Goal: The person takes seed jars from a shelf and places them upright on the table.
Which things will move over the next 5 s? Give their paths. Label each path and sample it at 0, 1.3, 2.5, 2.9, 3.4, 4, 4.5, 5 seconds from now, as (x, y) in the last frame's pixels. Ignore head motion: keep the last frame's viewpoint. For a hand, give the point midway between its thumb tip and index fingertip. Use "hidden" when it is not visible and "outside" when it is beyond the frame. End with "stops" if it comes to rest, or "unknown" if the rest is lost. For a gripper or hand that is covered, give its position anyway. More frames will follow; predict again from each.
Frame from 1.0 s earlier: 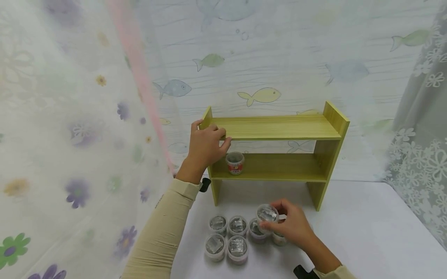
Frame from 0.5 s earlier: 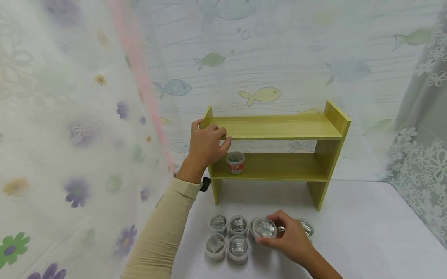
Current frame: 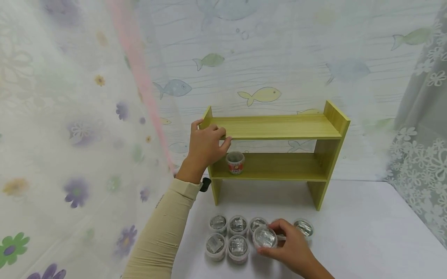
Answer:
small clear plastic seed jar: (265, 239) (261, 253) stops
right hand: (261, 240) (257, 253) (256, 249) (256, 248) (258, 247) (260, 224) (257, 213) (258, 202)

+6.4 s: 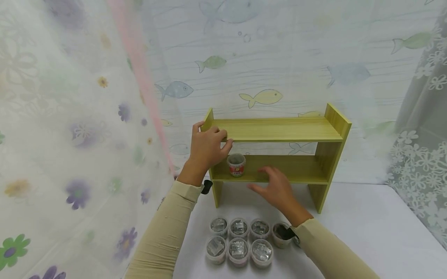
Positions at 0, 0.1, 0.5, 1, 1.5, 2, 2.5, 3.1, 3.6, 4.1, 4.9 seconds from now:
small seed jar with red label: (236, 164) (236, 164) (236, 164) (236, 164) (236, 164) (236, 164) (238, 164) (243, 167) (248, 169) (256, 173) (268, 190)
right hand: (251, 179) (250, 177) (245, 172) (240, 166) (234, 160) (233, 160) (234, 163) (240, 164) (246, 167) (253, 171) (265, 189)

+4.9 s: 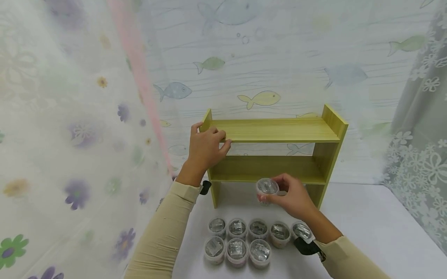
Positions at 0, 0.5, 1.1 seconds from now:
small seed jar with red label: (267, 190) (276, 211) (289, 247)
right hand: (264, 190) (273, 213) (284, 247)

